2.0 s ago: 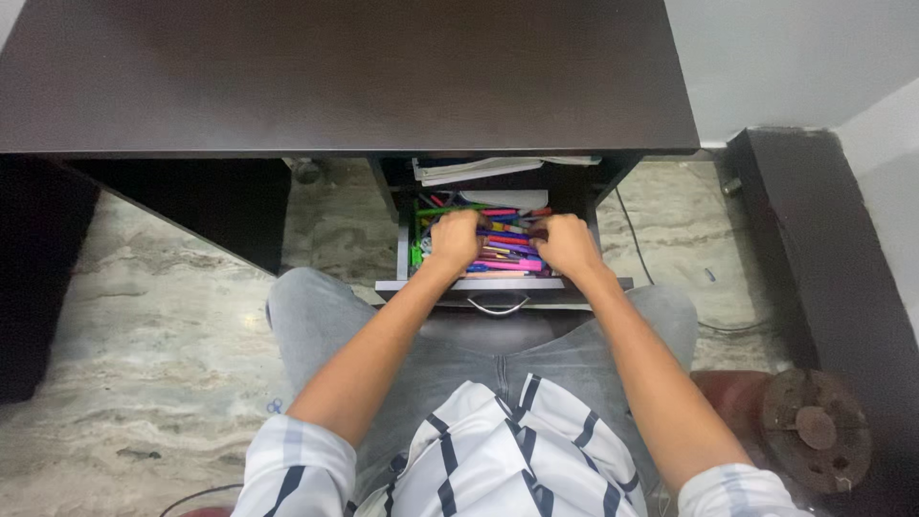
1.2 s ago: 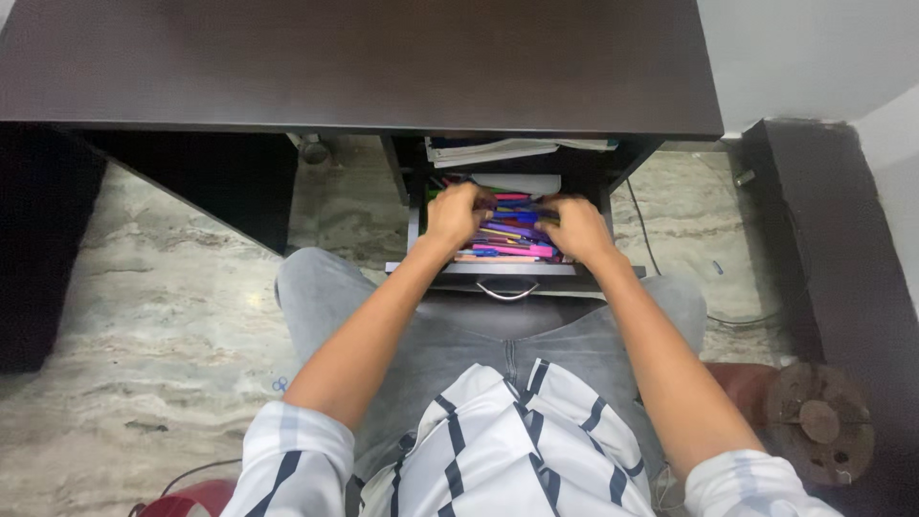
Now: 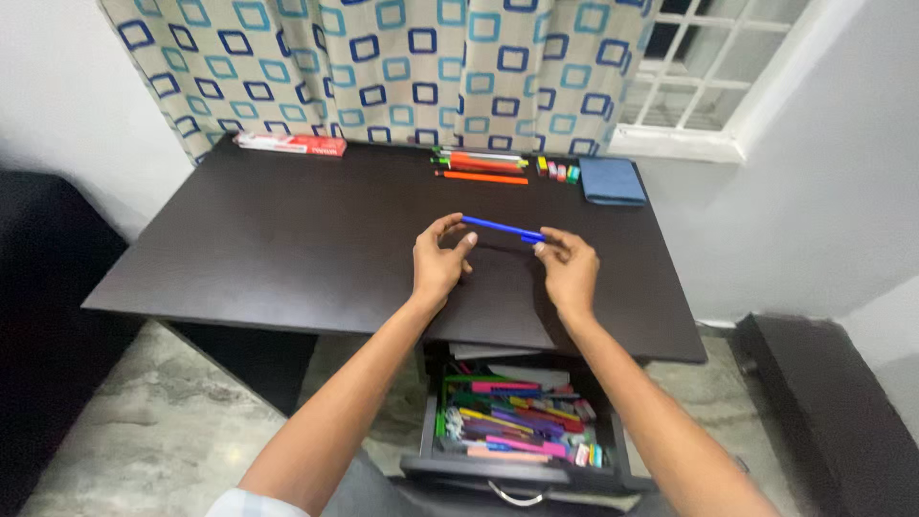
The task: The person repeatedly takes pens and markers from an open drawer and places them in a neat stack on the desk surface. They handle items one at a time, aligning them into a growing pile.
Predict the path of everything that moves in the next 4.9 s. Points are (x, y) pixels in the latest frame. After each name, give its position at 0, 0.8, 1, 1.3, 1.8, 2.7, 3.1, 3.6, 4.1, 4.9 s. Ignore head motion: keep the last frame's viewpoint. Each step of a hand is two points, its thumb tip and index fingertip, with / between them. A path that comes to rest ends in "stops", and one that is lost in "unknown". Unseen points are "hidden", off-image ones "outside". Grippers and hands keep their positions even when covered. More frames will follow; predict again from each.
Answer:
solid blue pen: (503, 228) (484, 161) (485, 164) (486, 166) stops
left hand: (474, 237)/(461, 217) (468, 186)/(449, 162) (469, 189)/(452, 165) (466, 183)/(455, 160) (475, 209)/(468, 194) (459, 225)/(448, 202) (465, 193)/(439, 161) (470, 189)/(451, 166) (524, 300)/(526, 297) (491, 402)/(492, 392)
right hand: (538, 247)/(543, 231) (497, 171)/(530, 148) (506, 176)/(530, 149) (519, 186)/(530, 153) (514, 198)/(510, 187) (523, 199)/(524, 196) (524, 171)/(528, 165) (520, 166)/(521, 161) (534, 296)/(533, 289) (562, 418)/(559, 405)

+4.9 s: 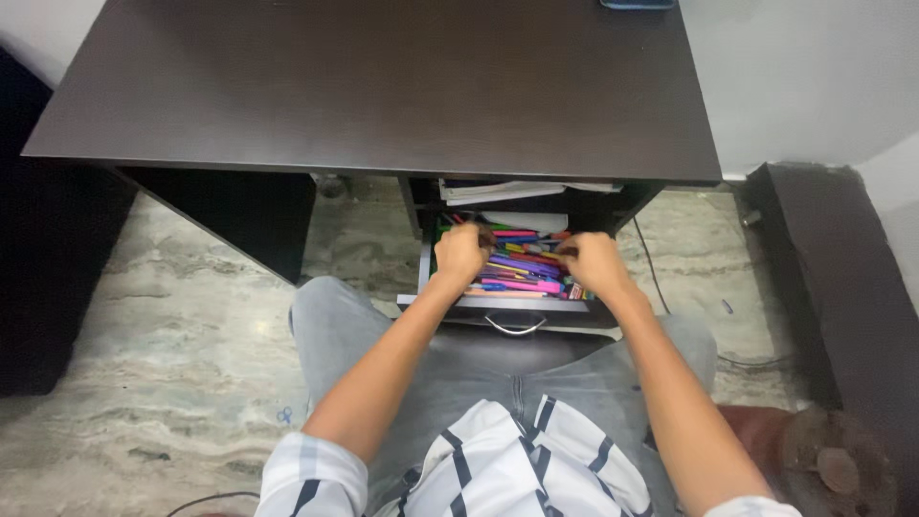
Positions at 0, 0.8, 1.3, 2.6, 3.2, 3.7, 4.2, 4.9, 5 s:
purple pen: (523, 264) (520, 262) (560, 192) outside outside outside stops
left hand: (490, 249)/(491, 239) (493, 257)/(490, 249) (508, 201)/(503, 188) outside outside (503, 62)/(509, 65) (510, 248)/(512, 241) (499, 258)/(499, 250) (498, 257)/(498, 249)
right hand: (563, 258)/(560, 246) (551, 280)/(547, 263) (611, 199)/(606, 182) outside outside (510, 61)/(510, 40) (542, 256)/(541, 240) (563, 256)/(558, 247) (561, 264)/(560, 252)

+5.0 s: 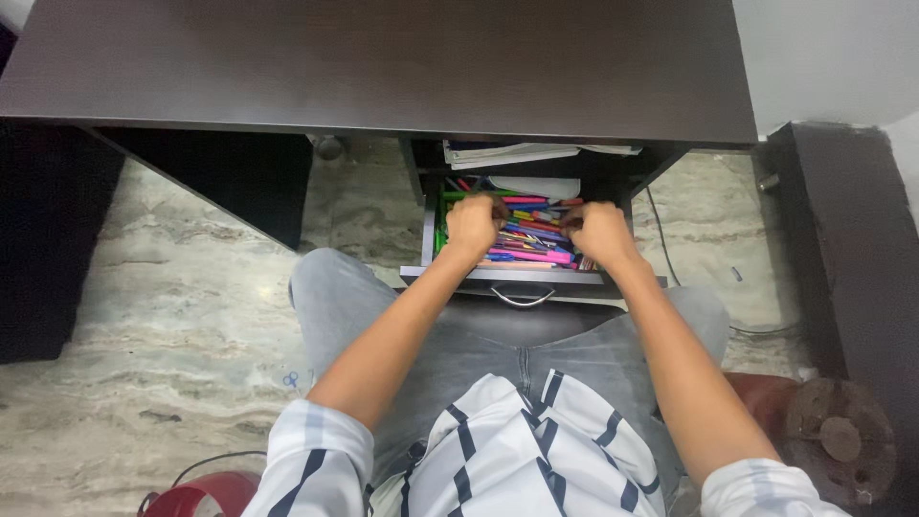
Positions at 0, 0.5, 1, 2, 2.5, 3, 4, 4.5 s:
red pen: (538, 225) (538, 224) (552, 175) outside outside outside outside outside
left hand: (503, 223)/(504, 215) (518, 225)/(516, 214) (519, 180)/(519, 163) outside outside outside (519, 134)/(524, 125) (505, 222)/(505, 213)
right hand: (568, 231)/(567, 218) (563, 237)/(561, 226) (586, 183)/(578, 168) outside outside outside (529, 134)/(533, 123) (570, 227)/(572, 217)

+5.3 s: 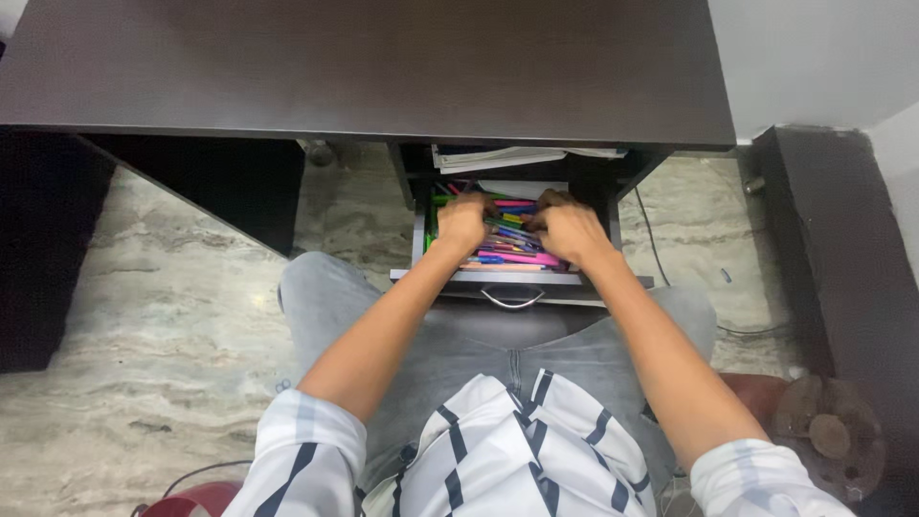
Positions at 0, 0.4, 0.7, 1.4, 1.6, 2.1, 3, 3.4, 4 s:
clear pen with blue cap: hidden (517, 234) (527, 210) (530, 22) outside outside outside outside outside
left hand: (493, 229)/(493, 212) (494, 229)/(494, 216) (501, 209)/(498, 202) (481, 39)/(478, 33) outside outside outside outside (502, 75)/(499, 71)
right hand: (537, 234)/(530, 224) (545, 238)/(538, 226) (551, 218)/(552, 205) (570, 47)/(567, 23) (535, 1)/outside outside outside outside (516, 71)/(511, 56)

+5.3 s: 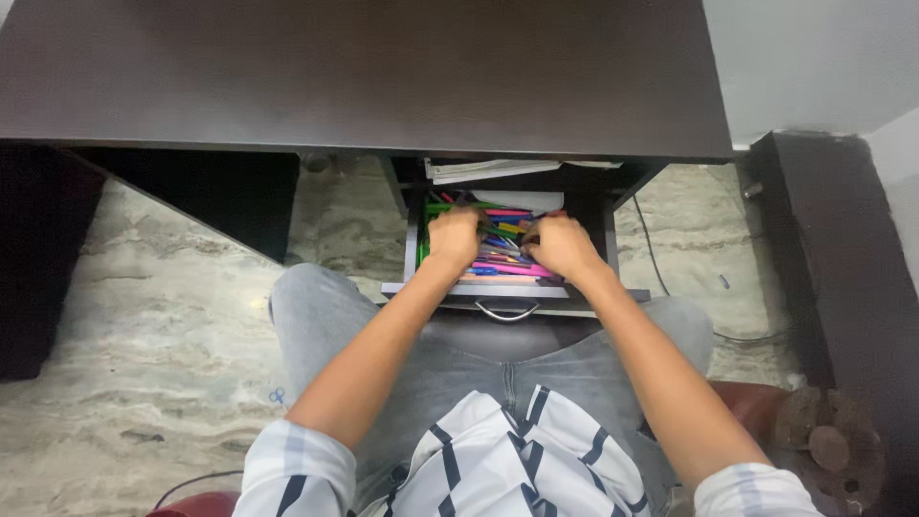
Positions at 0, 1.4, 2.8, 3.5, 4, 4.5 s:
clear pen with blue cap: (504, 247) (504, 27) outside stops
left hand: (476, 234)/(482, 220) (448, 14)/(448, 32) outside (494, 76)/(496, 63) (511, 236)/(511, 226) (489, 247)/(487, 238)
right hand: (526, 251)/(527, 241) (561, 22)/(567, 10) outside (497, 64)/(503, 47) (541, 230)/(546, 222) (545, 255)/(547, 246)

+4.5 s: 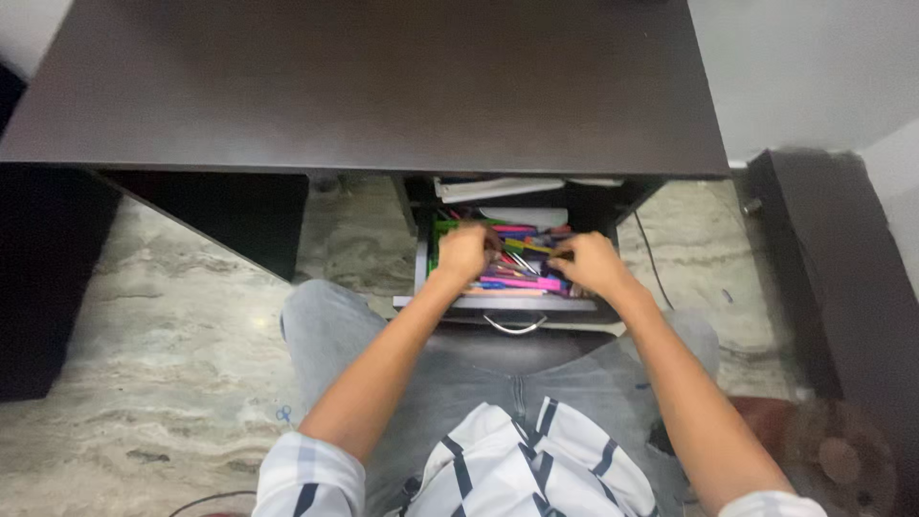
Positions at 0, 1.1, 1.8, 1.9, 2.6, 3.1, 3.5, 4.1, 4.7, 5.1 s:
pink pen: (521, 283) (526, 281) (544, 262) (552, 252) (506, 37) outside outside outside outside outside
left hand: (498, 258)/(496, 249) (508, 276)/(509, 262) (513, 266)/(514, 255) (517, 256)/(517, 245) (462, 41)/(455, 35) outside outside outside (478, 24)/(481, 23) (511, 180)/(517, 177)
right hand: (553, 265)/(555, 257) (552, 276)/(545, 262) (580, 259)/(580, 253) (587, 250)/(587, 243) (545, 48)/(543, 26) outside outside outside (490, 34)/(493, 22) (521, 193)/(522, 185)

